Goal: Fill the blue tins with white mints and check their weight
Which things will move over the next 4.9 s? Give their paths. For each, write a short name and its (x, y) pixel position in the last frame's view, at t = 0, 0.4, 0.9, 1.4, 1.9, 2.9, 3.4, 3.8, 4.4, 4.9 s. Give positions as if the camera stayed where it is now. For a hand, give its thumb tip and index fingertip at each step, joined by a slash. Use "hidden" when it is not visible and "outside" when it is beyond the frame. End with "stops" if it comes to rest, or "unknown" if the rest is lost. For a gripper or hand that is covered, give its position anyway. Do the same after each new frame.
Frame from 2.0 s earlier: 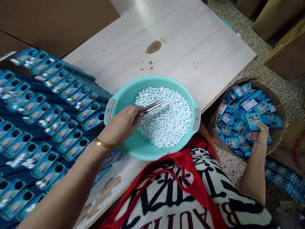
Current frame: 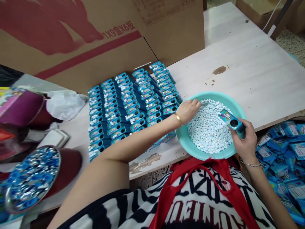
metal scoop: (201, 104) (201, 111) (202, 124) (208, 125) (211, 126) (211, 122) (211, 120) (207, 138) (207, 126) (207, 118)
left hand: (195, 106)/(197, 106) (209, 132)/(211, 130) (201, 130)/(204, 127) unknown
right hand: (232, 129)/(237, 119) (230, 127)/(239, 118) (231, 128)/(235, 118) (230, 130)/(230, 120) (230, 127)/(239, 118) (229, 130)/(229, 120) (231, 129)/(235, 118) (230, 128)/(235, 118) (229, 130)/(231, 120) (231, 129)/(234, 119)

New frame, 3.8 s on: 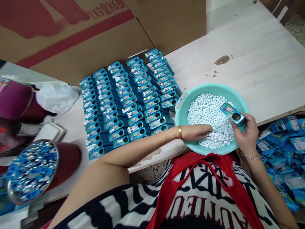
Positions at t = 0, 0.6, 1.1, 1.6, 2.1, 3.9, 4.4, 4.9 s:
metal scoop: (208, 133) (208, 121) (208, 112) (205, 131) (225, 116) (172, 101) (196, 95) (234, 112)
teal basin of white mints: (213, 118) (213, 118) (213, 118) (213, 118) (213, 118) (213, 118) (230, 111) (238, 108)
blue mint tin: (233, 115) (234, 119) (234, 117) (232, 116) (233, 119) (173, 109) stops
left hand: (206, 137)/(211, 136) (217, 118)/(217, 122) (199, 112)/(203, 112) (205, 136)/(208, 134) (210, 116)/(214, 118) (176, 112)/(170, 109) (191, 108)/(192, 99) (224, 149)/(235, 122)

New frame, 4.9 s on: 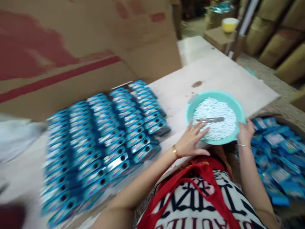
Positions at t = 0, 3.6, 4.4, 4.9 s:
teal basin of white mints: (215, 117) hidden (215, 87) (215, 87)
left hand: (210, 154)/(213, 128) outside unknown

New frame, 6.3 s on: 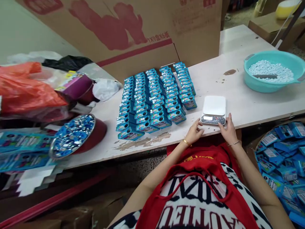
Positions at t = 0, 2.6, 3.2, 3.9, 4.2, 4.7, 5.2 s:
blue mint tin: (189, 102) (189, 102) (188, 95) (188, 98) (188, 96) (189, 97) (186, 98)
white digital scale: (214, 110) (208, 107) stops
left hand: (203, 131)/(203, 126) (200, 147)/(202, 145) (190, 100)/(189, 97) (191, 99)/(189, 102) (191, 99)/(188, 101) stops
right hand: (219, 123)/(230, 112) (229, 110)/(230, 103) (216, 86)/(212, 86) (221, 90)/(217, 86) (229, 99)/(227, 94) (216, 125)/(215, 119) (214, 127)/(214, 122)

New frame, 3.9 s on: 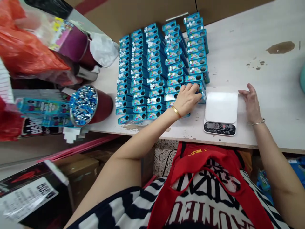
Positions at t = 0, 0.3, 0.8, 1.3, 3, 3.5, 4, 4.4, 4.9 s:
teal basin of white mints: (303, 80) (303, 80) (303, 80) (303, 80) (303, 80) outside outside stops
blue mint tin: (197, 94) (197, 93) (198, 94) (196, 94) (225, 106) (225, 106) (224, 106) outside outside
left hand: (200, 99)/(197, 101) (199, 101)/(196, 101) (200, 100)/(196, 102) (197, 98)/(196, 101) (202, 99)/(202, 96) (204, 119)/(203, 107) (224, 117)/(220, 96) (299, 84)/(302, 73) outside
right hand: (252, 97)/(246, 84) (257, 116)/(257, 103) (224, 145)/(225, 137) (220, 144)/(223, 137) (265, 130)/(263, 123) unknown

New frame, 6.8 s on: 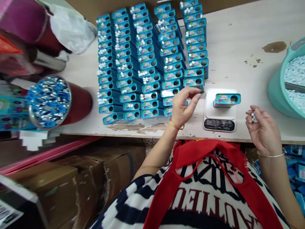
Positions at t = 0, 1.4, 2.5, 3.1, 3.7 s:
handful of white mints: (254, 117) hidden (247, 121) (250, 132) (249, 131)
left hand: (199, 96)/(201, 94) (206, 102)/(208, 98) (234, 101)/(231, 100) (215, 94)/(214, 84) (223, 106)/(225, 83)
right hand: (254, 109)/(251, 107) (250, 109)/(249, 112) (245, 112)/(242, 116) (250, 124)/(246, 125) (251, 123)/(245, 124)

